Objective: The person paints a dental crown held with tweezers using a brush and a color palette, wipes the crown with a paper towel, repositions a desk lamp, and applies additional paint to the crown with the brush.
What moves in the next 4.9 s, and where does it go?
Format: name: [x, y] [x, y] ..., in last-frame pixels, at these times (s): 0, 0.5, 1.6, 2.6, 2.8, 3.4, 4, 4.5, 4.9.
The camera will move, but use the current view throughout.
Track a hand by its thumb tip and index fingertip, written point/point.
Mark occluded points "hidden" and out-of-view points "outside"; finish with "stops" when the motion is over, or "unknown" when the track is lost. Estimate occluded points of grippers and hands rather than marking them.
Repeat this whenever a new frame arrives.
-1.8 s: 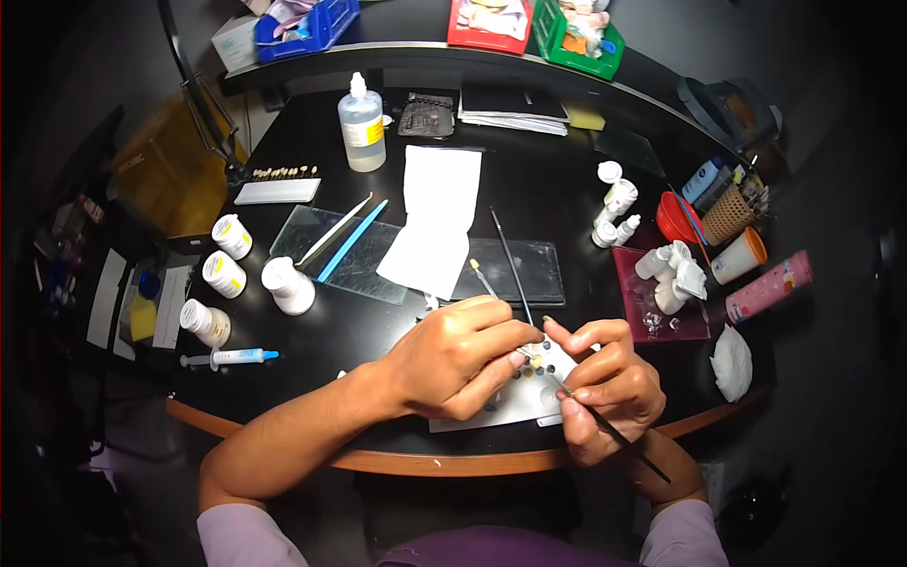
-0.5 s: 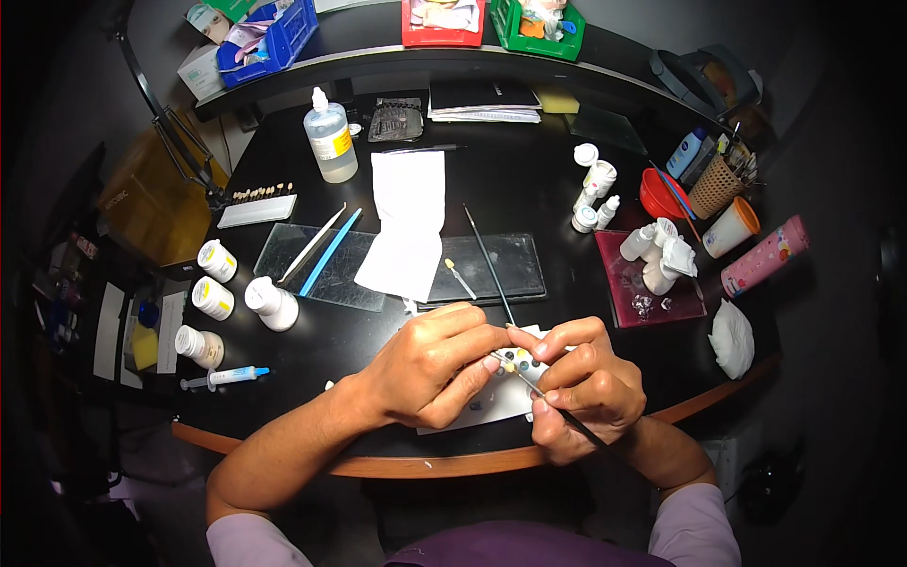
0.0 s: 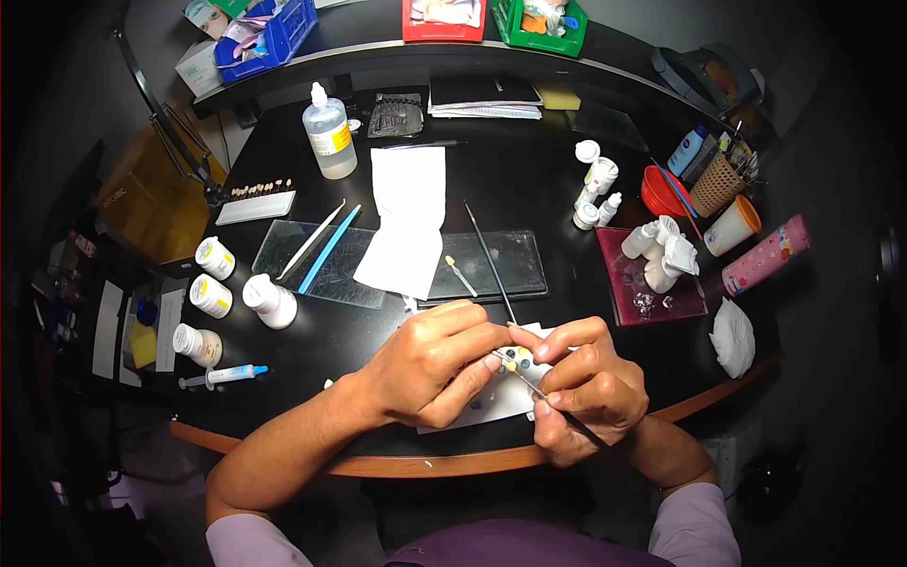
fine black-handled paintbrush: [572, 421] [577, 417] [583, 411] stops
small ivory dental crown: [510, 364] [514, 357] [515, 351] [519, 350] [518, 343] [519, 336] stops
left hand: [490, 358]/[521, 330] [491, 357]/[524, 327] [492, 347]/[519, 322] [492, 346]/[522, 325] [493, 341]/[520, 323] [500, 347]/[516, 331] [498, 342]/[518, 326] stops
right hand: [536, 394]/[556, 397] [537, 385]/[559, 390] [548, 387]/[568, 386] [544, 380]/[563, 384] [544, 378]/[564, 380] [541, 365]/[562, 369] stops

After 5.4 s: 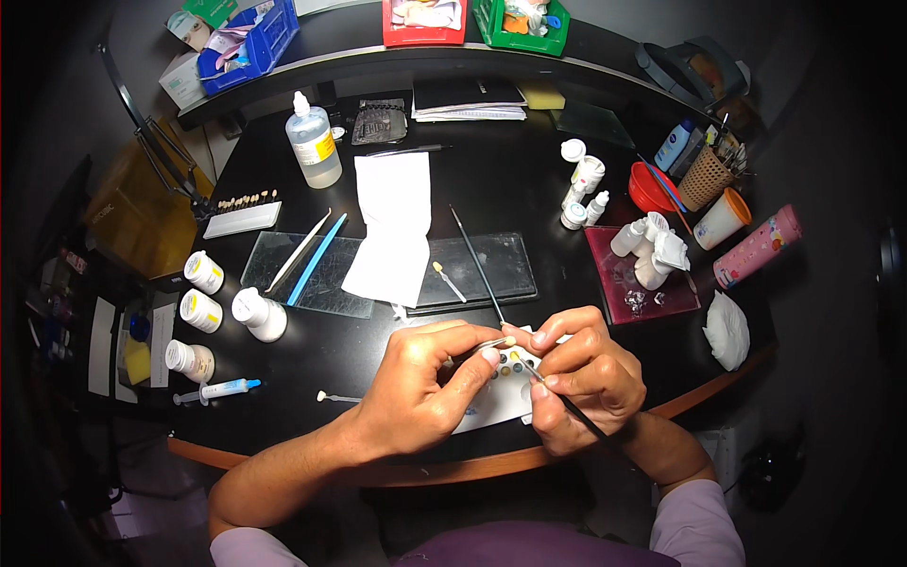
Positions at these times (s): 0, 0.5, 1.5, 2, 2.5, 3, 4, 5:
fine black-handled paintbrush: [574, 410] [534, 428] [497, 553] [476, 556] outside outside outside [470, 563]
small ivory dental crown: [509, 342] [508, 345] [415, 527] [406, 520] [404, 532] [405, 537] [404, 539] [402, 529]
metal tweezers: [488, 344] [485, 344] [413, 536] hidden hidden hidden hidden hidden
left hand: [490, 352]/[507, 337] [484, 352]/[502, 331] [425, 529]/[439, 525] [415, 525]/[441, 523] [414, 536]/[435, 532] [419, 544]/[439, 539] [419, 541]/[437, 539] [417, 538]/[434, 521]
right hand: [532, 377]/[554, 379] [507, 415]/[514, 413] [460, 548]/[477, 542] [437, 542]/[453, 541] [431, 550]/[439, 557] [430, 556]/[437, 561] [429, 554]/[439, 557] [432, 544]/[439, 546]

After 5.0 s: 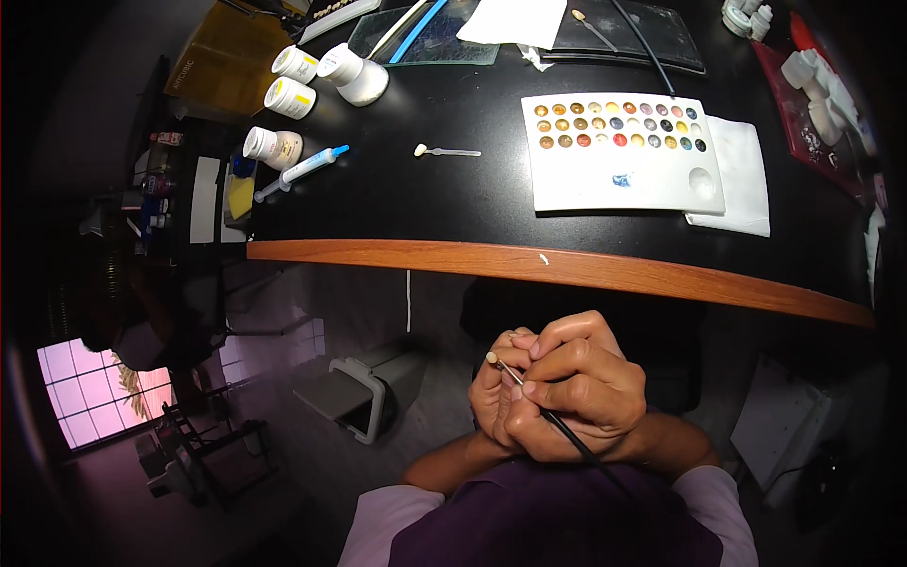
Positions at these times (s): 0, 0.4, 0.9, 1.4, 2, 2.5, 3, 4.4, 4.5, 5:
fine black-handled paintbrush: [560, 427] [560, 428] [555, 429] [565, 432] [565, 431] [562, 435] [559, 433] [557, 448] stops
small ivory dental crown: [492, 357] [491, 360] [492, 365] [498, 366] [503, 366] [502, 367] [501, 366] [494, 383] stops
left hand: [506, 373]/[534, 356] [509, 377]/[536, 359] [505, 374]/[535, 361] [516, 377]/[542, 360] [520, 376]/[545, 357] [520, 377]/[544, 358] [521, 378]/[544, 357] [508, 391]/[539, 381] stops
right hand: [522, 385]/[531, 389] [521, 388]/[534, 396] [517, 393]/[526, 398] [526, 396]/[541, 405] [526, 394]/[540, 403] [522, 398]/[535, 407] [523, 394]/[533, 406] [517, 413]/[523, 420] [520, 411]/[525, 420] [520, 410]/[532, 418]

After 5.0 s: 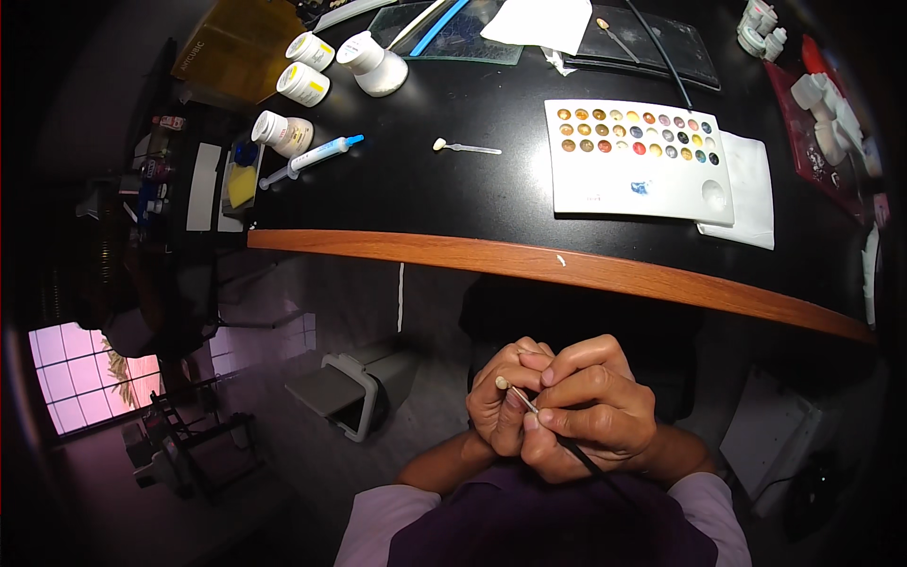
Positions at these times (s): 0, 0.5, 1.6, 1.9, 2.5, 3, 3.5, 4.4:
fine black-handled paintbrush: [570, 445] [571, 435] [832, 297] [820, 157] [722, 183] [822, 126] [795, 160] [773, 232]
small ivory dental crown: [500, 381] [502, 366] [570, 214] outside [651, 17] [566, 21] [640, 85] [663, 120]
metal tweezers: hidden hidden [547, 237] outside [628, 20] [542, 30] [613, 74] [638, 99]
left hand: [516, 391]/[546, 381] [516, 378]/[544, 368] [564, 253]/[598, 196] outside/[660, 16] [638, 17]/[666, 50] [548, 37]/[565, 25] [597, 80]/[638, 41] [625, 106]/[666, 84]
right hand: [528, 410]/[542, 418] [532, 394]/[547, 404] [786, 245]/[819, 250] [768, 91]/[804, 86] [668, 130]/[665, 73] [761, 66]/[772, 58] [710, 110]/[728, 91] [700, 155]/[729, 151]

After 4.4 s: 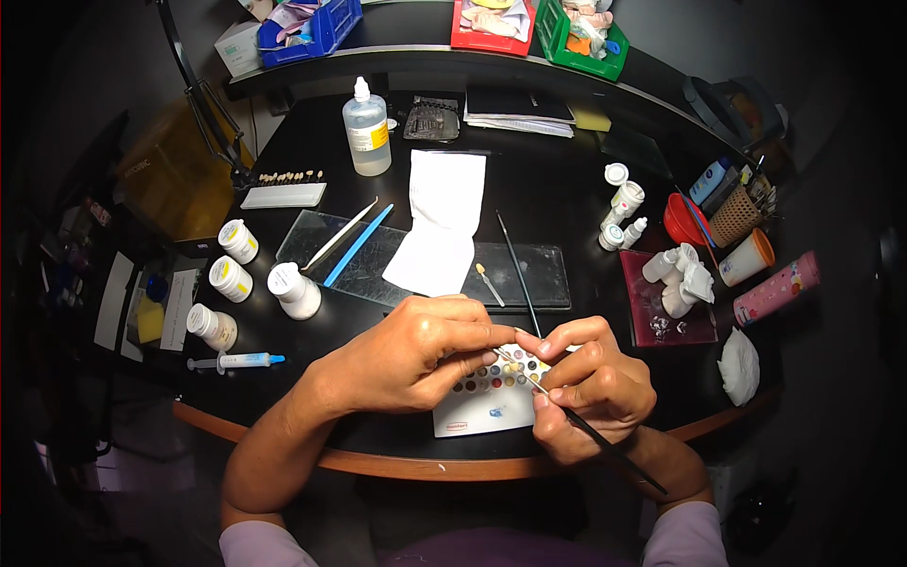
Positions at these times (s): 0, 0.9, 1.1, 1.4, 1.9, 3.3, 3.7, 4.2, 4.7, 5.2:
left hand: [488, 359]/[520, 338] [484, 361]/[516, 338] [484, 360]/[517, 337] [483, 361]/[514, 338] [481, 361]/[514, 337] [485, 364]/[517, 340] [487, 364]/[519, 340] [475, 369]/[500, 343] stops

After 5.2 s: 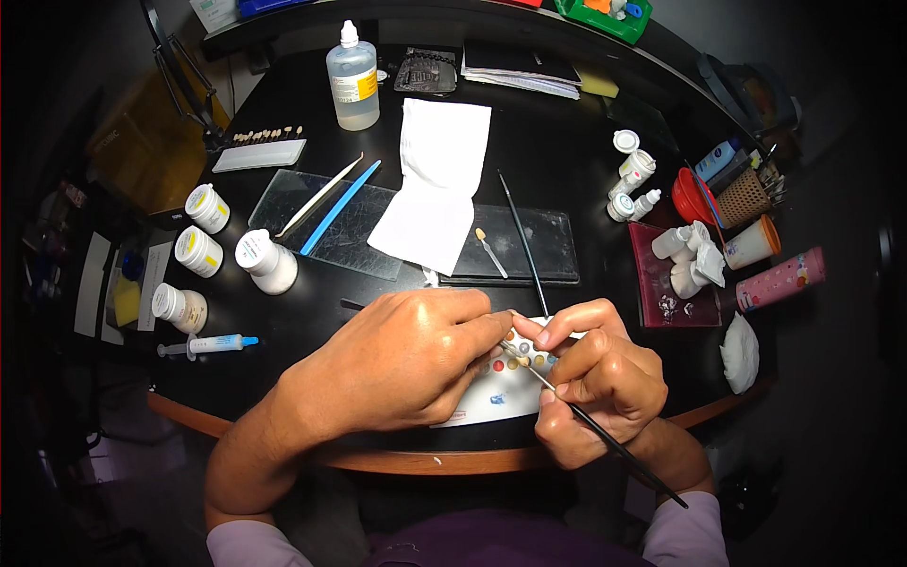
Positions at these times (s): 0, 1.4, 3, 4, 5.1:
left hand: [477, 354]/[504, 327] [490, 350]/[531, 323] [488, 351]/[500, 333] [483, 354]/[513, 322] [493, 350]/[533, 323]

